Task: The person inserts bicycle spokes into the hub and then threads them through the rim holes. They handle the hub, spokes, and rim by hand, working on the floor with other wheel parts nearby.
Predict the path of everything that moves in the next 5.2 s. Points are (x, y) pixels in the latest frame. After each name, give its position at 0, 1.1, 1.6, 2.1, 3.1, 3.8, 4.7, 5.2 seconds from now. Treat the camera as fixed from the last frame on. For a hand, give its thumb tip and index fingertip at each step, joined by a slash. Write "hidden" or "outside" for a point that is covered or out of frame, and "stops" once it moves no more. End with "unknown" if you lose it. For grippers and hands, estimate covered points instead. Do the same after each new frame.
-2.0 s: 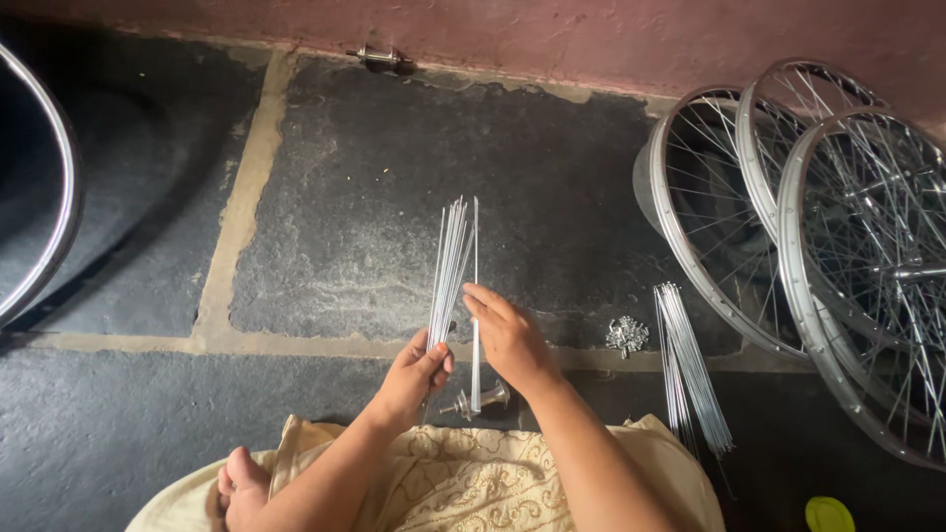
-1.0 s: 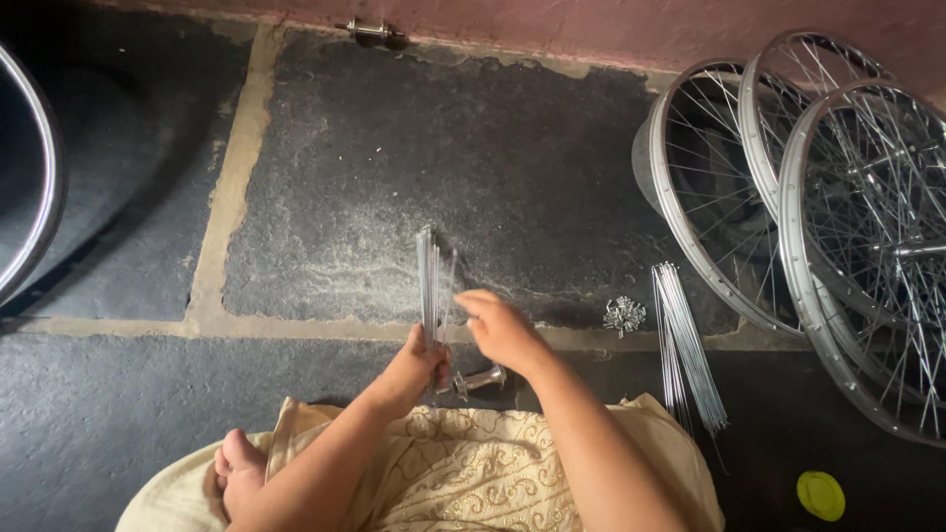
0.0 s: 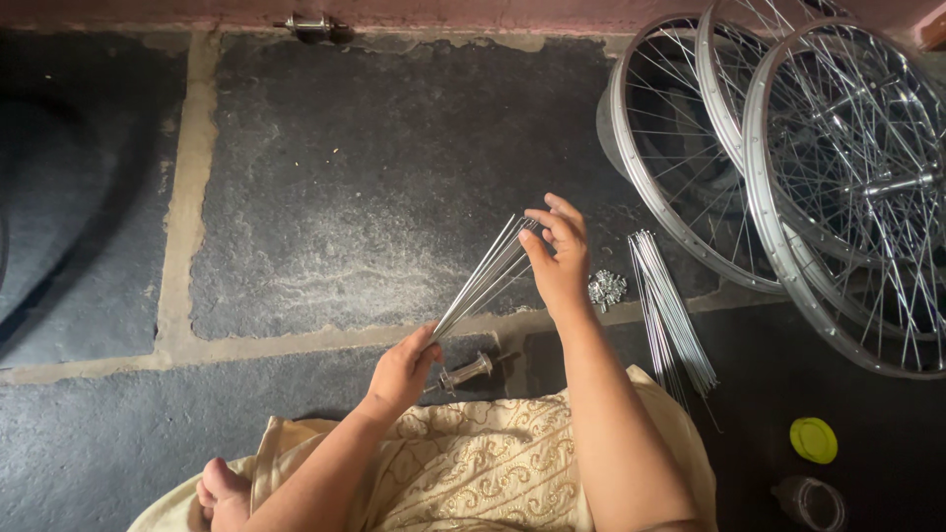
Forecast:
bundle of silver spokes: (476, 287) (466, 273) (479, 277) (481, 278) (474, 280) (429, 260) (404, 311) (402, 310)
left hand: (433, 350)/(438, 322) (427, 339)/(431, 311) (431, 342)/(438, 314) (430, 343)/(436, 315) (428, 343)/(433, 313) (423, 328)/(428, 307) (418, 337)/(421, 331) (408, 330)/(417, 320)
right hand: (522, 235)/(526, 215) (608, 203)/(591, 200) (526, 231)/(532, 208) (522, 237)/(527, 213) (501, 249)/(499, 235) (576, 231)/(571, 223) (439, 310)/(422, 308) (442, 372)/(394, 352)

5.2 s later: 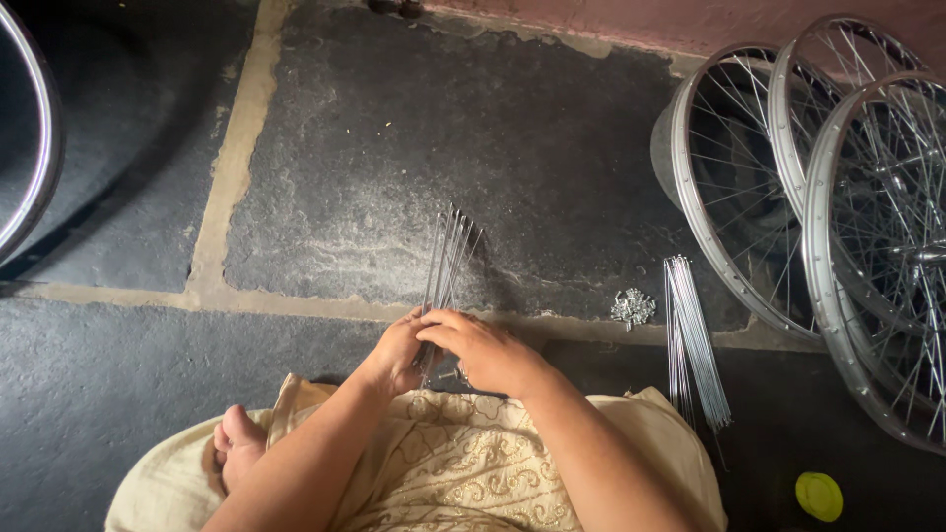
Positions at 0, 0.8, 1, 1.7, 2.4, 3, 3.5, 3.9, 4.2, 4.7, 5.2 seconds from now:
silver wheel hub: (466, 371) (466, 371) (466, 371) (466, 371) (481, 362) (470, 314) (396, 271) (395, 271) (400, 274) (415, 282) (406, 276)
bundle of silver spokes: (440, 293) (494, 235) (518, 265) (528, 254) (574, 307) (565, 303) stops
single silver spoke: hidden hidden hidden hidden hidden (578, 258) (536, 309) (480, 377) (476, 365) (455, 338) hidden
left hand: (431, 315)/(442, 307) (448, 320)/(453, 291) (453, 331)/(462, 296) (447, 322)/(444, 296) (475, 380)/(470, 341) (468, 328)/(472, 324) (409, 274)/(386, 246) (412, 273)/(397, 250) (416, 276)/(403, 253) (423, 290)/(413, 263) (425, 282)/(413, 261)
right hand: (464, 362)/(420, 334) (465, 291)/(477, 261) (478, 276)/(472, 274) (504, 263)/(496, 263) (569, 307)/(575, 298) (576, 271)/(581, 252) (472, 313)/(469, 310) (445, 349)/(444, 334) (447, 343)/(447, 329) (450, 315)/(437, 287) (562, 300)/(569, 290)

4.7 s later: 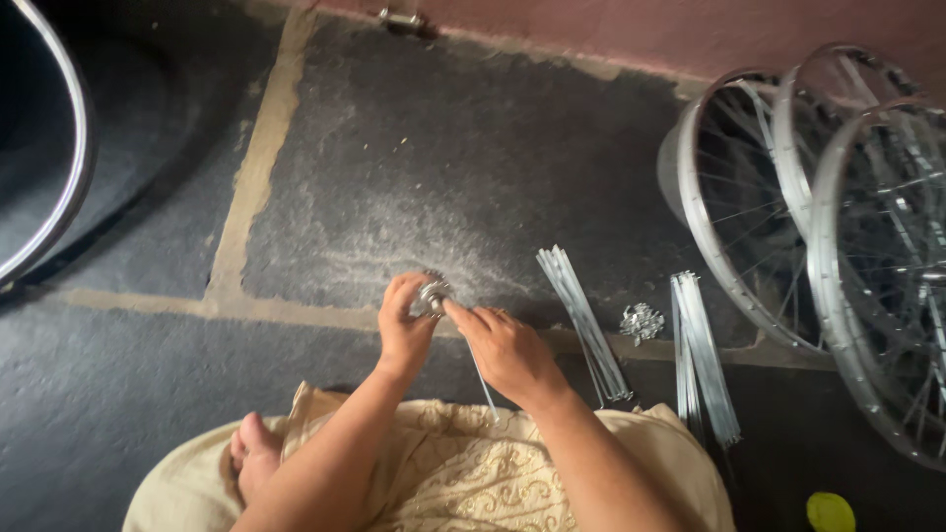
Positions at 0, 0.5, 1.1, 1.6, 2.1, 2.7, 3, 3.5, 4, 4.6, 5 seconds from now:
silver wheel hub: (433, 299) (425, 293) (427, 298) (412, 284) (417, 297) (414, 291) (413, 293) (423, 299) (423, 295) (430, 292) (416, 288)
single silver spoke: hidden hidden hidden (577, 268) (525, 297) (531, 386) (528, 394) (502, 398) (423, 247) hidden hidden
single silver spoke: hidden hidden hidden hidden hidden hidden hidden hidden hidden (549, 310) (563, 249)
left hand: (440, 306)/(431, 280) (441, 298)/(430, 278) (447, 299)/(438, 275) (434, 289)/(423, 264) (445, 292)/(428, 273) (424, 291)/(415, 275) (424, 290)/(415, 276) (429, 296)/(424, 279) (429, 294)/(422, 279) (433, 302)/(429, 278) (428, 292)/(417, 273)
right hand: (469, 331)/(457, 303) (575, 319)/(581, 309) (585, 306)/(584, 302) (584, 278)/(583, 263) (528, 307)/(518, 291) (492, 352)/(494, 340) (485, 359)/(487, 347) (461, 360)/(466, 345) (554, 299)/(558, 285) (551, 309)/(559, 306) (558, 265)/(556, 256)

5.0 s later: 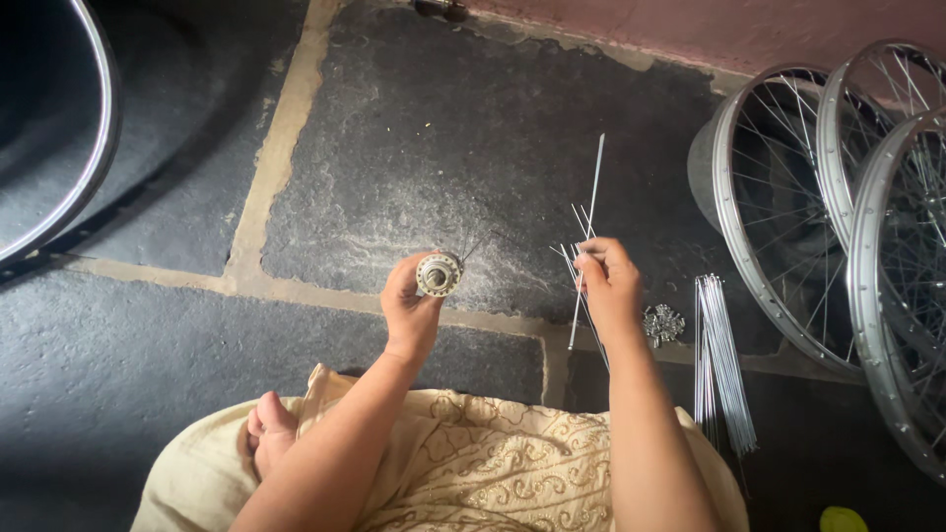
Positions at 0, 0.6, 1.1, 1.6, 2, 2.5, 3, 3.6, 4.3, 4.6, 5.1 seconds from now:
silver wheel hub: (438, 273) (435, 271) (434, 273) (438, 277) (440, 278) (442, 277) (450, 284) (458, 347) (565, 379) (548, 348) (563, 373)
single silver spoke: (587, 242) (548, 383) (527, 397) (521, 401) (453, 275) (412, 235) (417, 225) (470, 242) hidden hidden hidden
single silver spoke: hidden hidden hidden hidden hidden hidden (612, 285) (589, 341) outside outside (735, 353)
left hand: (447, 278)/(437, 258) (443, 272)/(433, 254) (433, 281)/(434, 258) (441, 284)/(438, 262) (440, 288)/(437, 264) (437, 290)/(436, 266) (452, 293)/(448, 270) (459, 353)/(453, 332) (565, 383)/(566, 359) (544, 359)/(545, 325) (563, 384)/(548, 357)
right hand: (581, 258)/(579, 249) (514, 363)/(513, 341) (502, 392)/(503, 367) (491, 390)/(495, 369) (556, 283)/(547, 250) (625, 288)/(627, 282) (618, 296)/(624, 285) (594, 332)/(588, 313) outside outside (634, 390)/(637, 388)

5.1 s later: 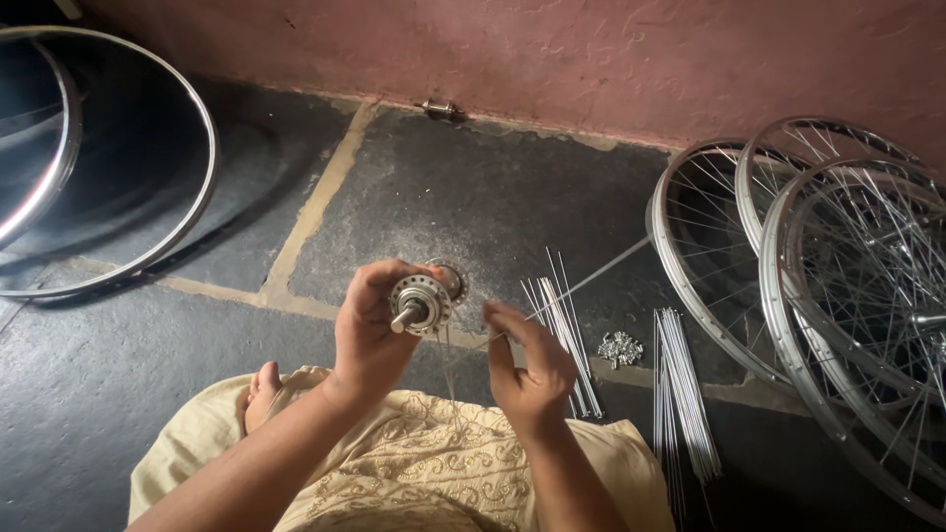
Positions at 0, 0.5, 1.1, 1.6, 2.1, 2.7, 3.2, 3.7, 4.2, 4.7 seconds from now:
silver wheel hub: (430, 296) (444, 312) (440, 304) (416, 280) (419, 284) (420, 284) (429, 294) (423, 291) (448, 309) (457, 314)
single silver spoke: (566, 293) (499, 347) (530, 339) (549, 437) (526, 430) (523, 433) (509, 428) (444, 320) hidden hidden
left hand: (437, 311)/(412, 275) (454, 328)/(431, 290) (445, 319)/(429, 287) (417, 292)/(415, 263) (420, 293)/(423, 270) (428, 294)/(425, 272) (430, 301)/(432, 281) (434, 302)/(426, 274) (447, 320)/(456, 284) (453, 323)/(460, 286)
right hand: (495, 324)/(494, 319) (468, 334)/(479, 329) (486, 323)/(498, 316) (548, 497)/(548, 477) (531, 464)/(519, 437) (509, 483)/(509, 440) (493, 465)/(499, 427) (493, 340)/(500, 310) (457, 337)/(461, 319) (460, 338)/(470, 324)

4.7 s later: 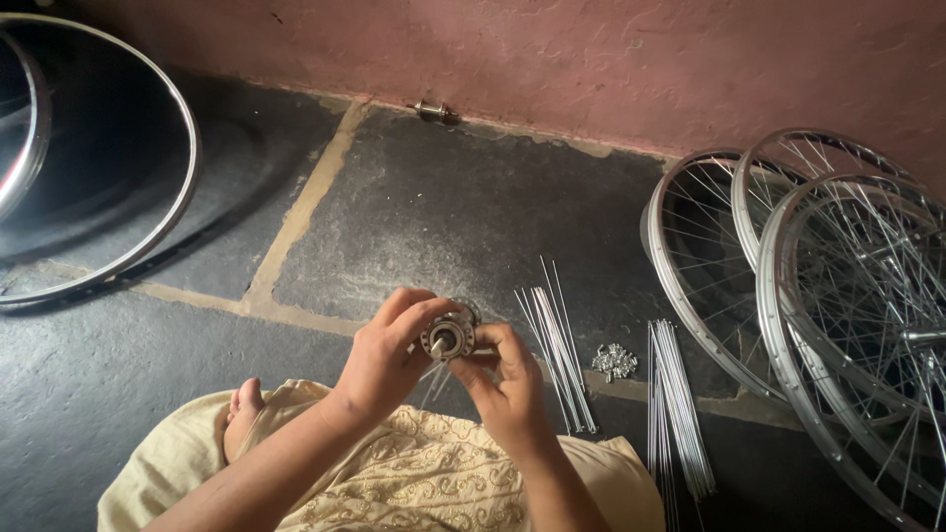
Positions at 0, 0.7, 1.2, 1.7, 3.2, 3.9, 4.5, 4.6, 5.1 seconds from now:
silver wheel hub: (449, 334) (467, 307) (453, 308) (395, 270) (391, 228) (318, 192) (405, 229) (411, 234) (418, 243)
single silver spoke: hidden hidden hidden hidden hidden hidden (561, 331) (559, 326) (536, 310)
left hand: (444, 343)/(452, 305) (454, 342)/(445, 301) (441, 334)/(438, 304) (375, 295)/(375, 267) (373, 249)/(376, 235) (322, 242)/(298, 214) (402, 268)/(392, 238) (405, 272)/(397, 243) (410, 277)/(405, 249)
right hand: (452, 361)/(462, 345) (469, 343)/(477, 328) (479, 336)/(485, 322) (554, 325)/(583, 308) (571, 360)/(586, 355) (567, 352)/(578, 351) (558, 335)/(569, 318) (556, 331)/(558, 321) (522, 313)/(530, 299)

